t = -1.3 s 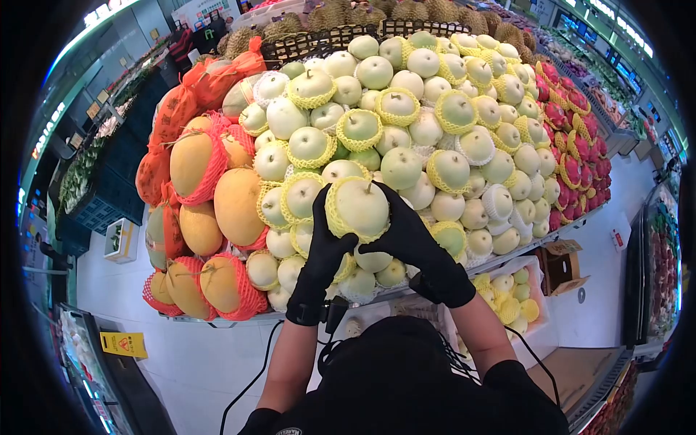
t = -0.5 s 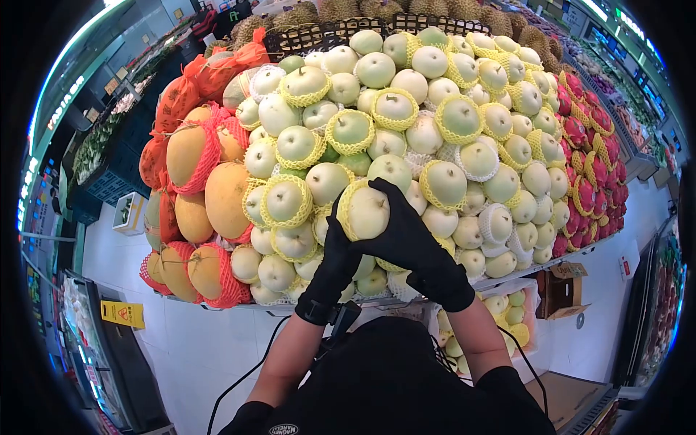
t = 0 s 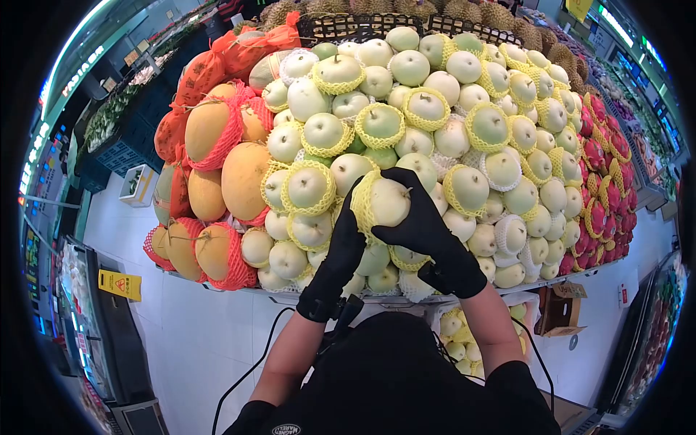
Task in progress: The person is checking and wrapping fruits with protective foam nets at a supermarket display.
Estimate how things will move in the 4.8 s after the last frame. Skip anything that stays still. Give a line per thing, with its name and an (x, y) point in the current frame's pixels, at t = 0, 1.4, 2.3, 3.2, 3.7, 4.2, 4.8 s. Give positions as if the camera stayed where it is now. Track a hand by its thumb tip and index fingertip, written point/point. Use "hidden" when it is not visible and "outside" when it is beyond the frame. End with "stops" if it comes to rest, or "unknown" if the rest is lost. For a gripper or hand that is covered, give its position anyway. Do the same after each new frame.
pale melon in yellow foam net: (382, 203) (287, 136) (293, 146) (273, 140) (290, 150) stops
left hand: (371, 222)/(356, 187) (282, 174)/(256, 137) (293, 173)/(278, 125) (281, 165)/(273, 121) (292, 177)/(288, 132) (301, 157)/(282, 132) (290, 157)/(268, 137)
right hand: (372, 231)/(386, 174) (278, 158)/(278, 112) (315, 144)/(301, 130) (344, 159)/(333, 140) (356, 175)/(348, 153) (379, 191)/(373, 169) (415, 198)/(411, 178)

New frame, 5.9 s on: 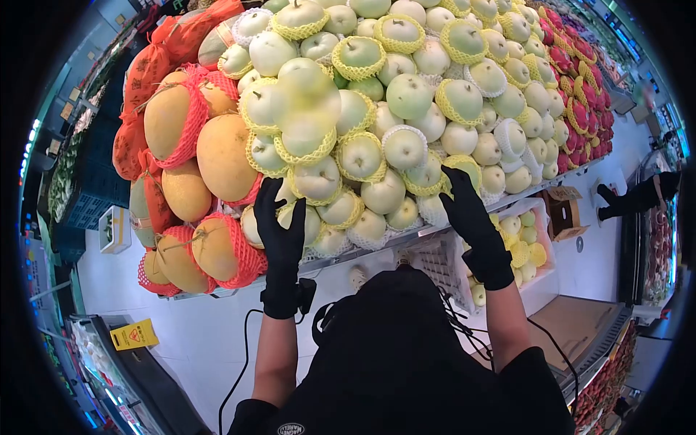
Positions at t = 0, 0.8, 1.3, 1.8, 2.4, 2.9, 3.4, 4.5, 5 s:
yellow foam net: hidden hidden (498, 250) (498, 250) (501, 247) (509, 227) (488, 224) (489, 204) (486, 209)
left hand: (303, 202)/(280, 179) (343, 229)/(336, 245) (417, 242)/(417, 237) (458, 261)/(458, 253) (465, 260)/(465, 253) (492, 251)/(500, 237) (481, 232)/(477, 207) (469, 212)/(470, 196) (474, 211)/(464, 197)
right hand: (443, 195)/(445, 168) (473, 279)/(468, 268) (491, 273)/(489, 268) (503, 265)/(503, 259) (510, 244)/(512, 241) (524, 230)/(522, 227) (508, 228)/(512, 211) (514, 213)/(511, 196) (510, 215)/(510, 192)

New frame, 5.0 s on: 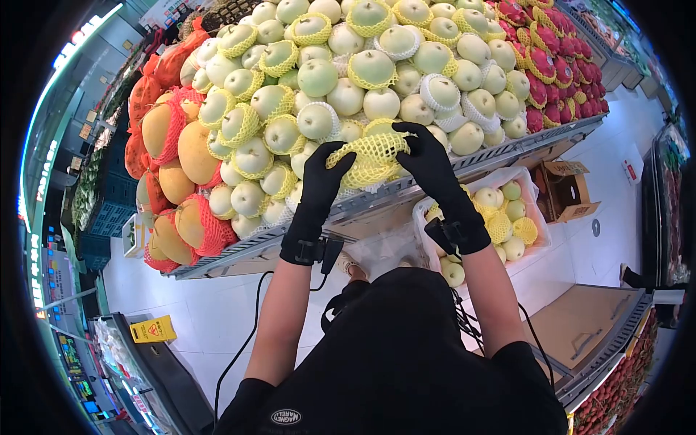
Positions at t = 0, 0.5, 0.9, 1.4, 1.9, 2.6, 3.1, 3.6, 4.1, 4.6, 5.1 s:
yellow foam net: (371, 154) (368, 161) (371, 165) (375, 169) (383, 167) (424, 185) (405, 187) (409, 195) (409, 194) (398, 193) (386, 192)
yellow foam net: (498, 226) (498, 226) (498, 226) (498, 226) (498, 226) (498, 226) (498, 226) (495, 225) (516, 193) (516, 205) (516, 205)
left hand: (353, 157)/(347, 147) (340, 153)/(337, 145) (337, 161)/(340, 156) (355, 184)/(359, 159) (360, 183)/(364, 159) (403, 192)/(404, 171) (397, 196)/(395, 175) (402, 201)/(398, 183) (404, 202)/(400, 183) (394, 200)/(388, 181) (382, 199)/(374, 182)
right hand: (398, 157)/(395, 133) (382, 160)/(386, 136) (393, 152)/(398, 139) (401, 172)/(390, 152) (414, 174)/(403, 153) (449, 191)/(447, 172) (503, 235)/(511, 227) (496, 230)/(502, 228) (521, 205)/(531, 199) (500, 234)/(504, 216) (500, 233)/(509, 213)

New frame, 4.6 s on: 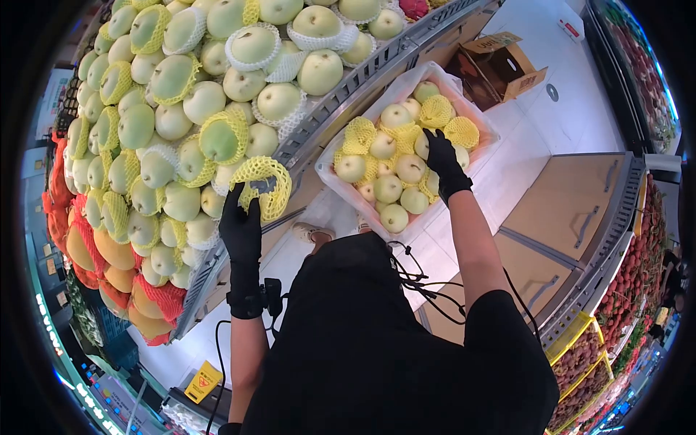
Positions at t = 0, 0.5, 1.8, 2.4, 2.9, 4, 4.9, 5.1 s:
yellow foam net: (261, 188) (248, 194) (148, 229) (118, 236) (96, 227) (93, 213) (101, 202) (101, 205)
pale green melon: (424, 145) (428, 141) (182, 148) (100, 251) (95, 242) (97, 216) (101, 207) (102, 207)
left hand: (255, 203)/(240, 186) (243, 210)/(229, 195) (154, 242)/(136, 235) (127, 249)/(109, 233) (114, 244)/(94, 232) (105, 224)/(100, 209) (106, 218)/(102, 203) (103, 220)/(98, 208)
right hand: (429, 151)/(426, 129) (426, 153)/(428, 125) (188, 159)/(193, 124) (111, 265)/(96, 224) (108, 255)/(89, 220) (109, 221)/(81, 210) (90, 181)/(93, 170) (98, 198)/(89, 172)

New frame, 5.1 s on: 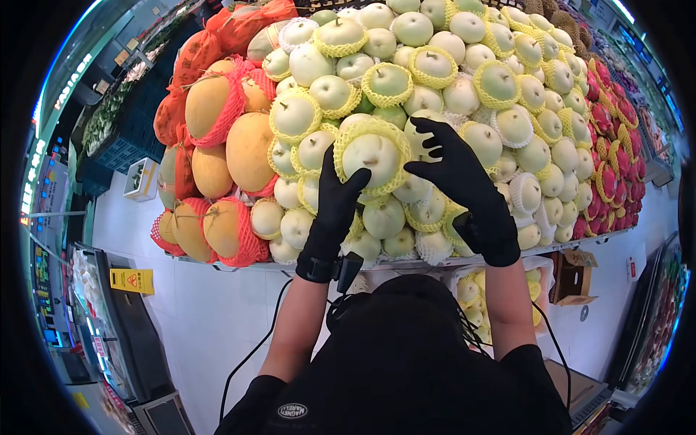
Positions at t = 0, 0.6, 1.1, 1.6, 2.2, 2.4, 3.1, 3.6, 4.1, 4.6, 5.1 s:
yellow foam net: (371, 156) (373, 140) (388, 149) (400, 134) (412, 134) (411, 134) (418, 141) (429, 149) stops
pale green melon: (371, 159) (374, 147) (389, 151) (407, 137) (419, 136) (419, 136) (428, 142) (433, 144) stops
left hand: (366, 174)/(346, 142) (390, 162)/(350, 131) (407, 180)/(367, 145) (395, 175)/(380, 157) (393, 170)/(382, 147) (397, 172)/(388, 157) (407, 174)/(391, 160) (416, 180)/(407, 152) (422, 178)/(397, 159) (419, 187)/(402, 175) (415, 182)/(396, 177)
right hand: (407, 165)/(411, 126) (384, 172)/(409, 117) (389, 156)/(404, 117) (392, 153)/(422, 108) (399, 160)/(434, 106) (398, 159)/(437, 108) (406, 171)/(438, 116) (416, 173)/(441, 117) (426, 176)/(444, 120) (434, 160)/(447, 123) (433, 159)/(446, 122)

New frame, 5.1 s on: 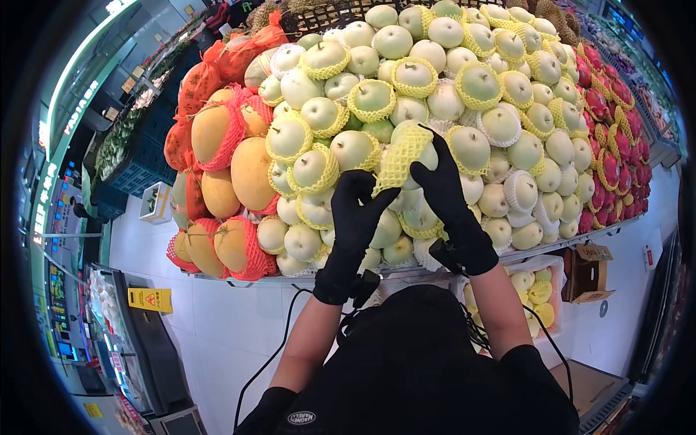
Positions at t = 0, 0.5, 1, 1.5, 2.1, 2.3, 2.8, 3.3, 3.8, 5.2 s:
yellow foam net: (401, 156) (402, 153) (392, 144) (388, 145) (368, 173) (365, 171) (369, 183) (351, 179) (351, 181) (373, 115)
pale green melon: (410, 154) (412, 153) (396, 155) (393, 153) (366, 172) (364, 169) (370, 182) (359, 177) (351, 180) (378, 112)
left hand: (393, 190)/(375, 188) (390, 192)/(369, 177) (367, 174)/(360, 163) (374, 170)/(358, 148) (337, 171)/(356, 160) (343, 176)/(343, 159) (347, 175)/(356, 162) (318, 163)/(352, 156) (369, 197)/(348, 159) (309, 178)/(273, 162)
right hand: (406, 167)/(419, 130) (407, 159)/(420, 130) (392, 170)/(417, 129) (380, 176)/(411, 126) (389, 156)/(392, 147) (378, 183)/(385, 135) (384, 221)/(353, 134) (369, 208)/(348, 138) (363, 219)/(359, 124) (376, 136)/(372, 81)

